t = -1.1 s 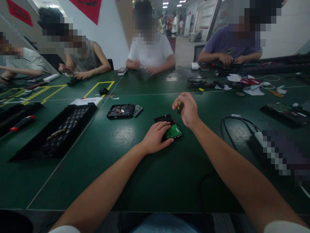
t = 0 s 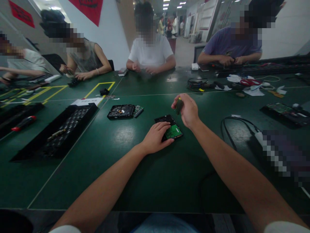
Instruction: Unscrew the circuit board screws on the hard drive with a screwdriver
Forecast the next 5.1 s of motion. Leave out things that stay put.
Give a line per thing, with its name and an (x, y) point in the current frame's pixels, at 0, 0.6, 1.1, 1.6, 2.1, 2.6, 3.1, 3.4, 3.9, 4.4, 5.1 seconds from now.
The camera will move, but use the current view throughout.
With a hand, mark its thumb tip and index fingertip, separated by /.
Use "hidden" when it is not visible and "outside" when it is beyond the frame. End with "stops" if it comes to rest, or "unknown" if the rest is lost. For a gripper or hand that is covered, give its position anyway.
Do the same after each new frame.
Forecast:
right hand: (182, 91)/(177, 100) (178, 95)/(178, 101) (177, 94)/(178, 100) (177, 94)/(178, 100) (177, 94)/(179, 99) (177, 94)/(177, 98) (182, 92)/(179, 99) (178, 93)/(178, 99) (179, 94)/(176, 99) (177, 94)/(177, 100) (181, 93)/(180, 99)

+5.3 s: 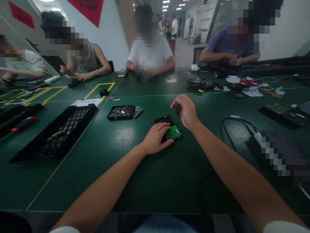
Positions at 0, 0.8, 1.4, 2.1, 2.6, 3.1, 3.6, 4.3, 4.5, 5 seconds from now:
right hand: (177, 95)/(177, 101) (174, 95)/(176, 100) (177, 96)/(178, 100) (177, 94)/(176, 101) (178, 93)/(176, 101) (177, 96)/(176, 102) (178, 95)/(176, 100) (182, 92)/(177, 100) (184, 92)/(178, 101) (180, 94)/(176, 101)

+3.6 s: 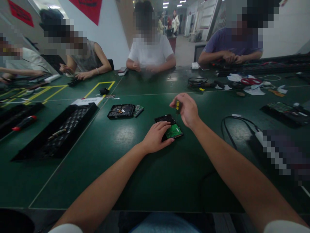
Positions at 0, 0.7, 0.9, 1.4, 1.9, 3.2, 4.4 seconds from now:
black and yellow screwdriver: (178, 109) (179, 109) (180, 109) (178, 110) (179, 110) (182, 109) (189, 107)
right hand: (178, 94)/(176, 100) (181, 92)/(176, 99) (184, 91)/(178, 100) (180, 93)/(176, 100) (180, 94)/(177, 102) (184, 101)/(187, 99) (186, 111)/(191, 101)

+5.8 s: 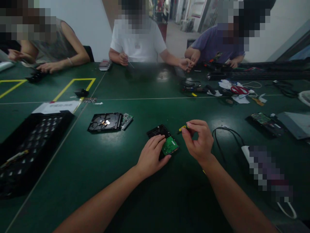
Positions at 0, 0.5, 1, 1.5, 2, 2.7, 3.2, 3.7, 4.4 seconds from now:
black and yellow screwdriver: (185, 129) (177, 127) (176, 122) (174, 120) (178, 124) (175, 118) (179, 124) (173, 127) (170, 129)
left hand: (169, 155)/(168, 139) (169, 155)/(168, 139) (168, 152)/(164, 135) (166, 150)/(161, 131) (167, 152)/(163, 134) stops
right hand: (184, 129)/(187, 126) (176, 128)/(178, 127) (176, 122)/(172, 117) (175, 120)/(169, 117) (171, 123)/(170, 121) (172, 122)/(170, 112) (176, 125)/(174, 124) (167, 131)/(168, 131) (167, 131)/(167, 131)

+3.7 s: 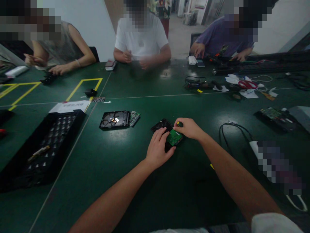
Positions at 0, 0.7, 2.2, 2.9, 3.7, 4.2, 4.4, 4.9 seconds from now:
black and yellow screwdriver: (180, 124) (177, 125) (178, 127) (181, 120) (186, 122) (189, 136) (188, 136) (187, 138)
right hand: (174, 127)/(175, 127) (174, 127)/(174, 128) (175, 126)/(174, 127) (176, 121)/(176, 121) (181, 122)/(181, 123) (184, 133)/(183, 133) (184, 134)/(183, 134) (183, 135)/(181, 135)

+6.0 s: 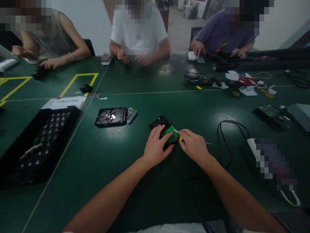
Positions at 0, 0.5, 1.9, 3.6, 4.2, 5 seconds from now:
black and yellow screwdriver: (184, 140) (184, 140) (201, 121) (209, 119) (214, 119) (194, 122)
hard drive with green circuit board: (165, 131) (165, 131) (168, 132) (171, 133) (172, 131) (184, 143)
left hand: (171, 145)/(172, 133) (171, 145)/(173, 133) (165, 146)/(174, 122) (228, 187)/(225, 169) (174, 142)/(167, 121) (183, 126)/(190, 114)
right hand: (182, 138)/(178, 133) (182, 138)/(178, 133) (195, 126)/(206, 109) (197, 125)/(217, 111) (200, 125)/(223, 111) (188, 128)/(199, 111)

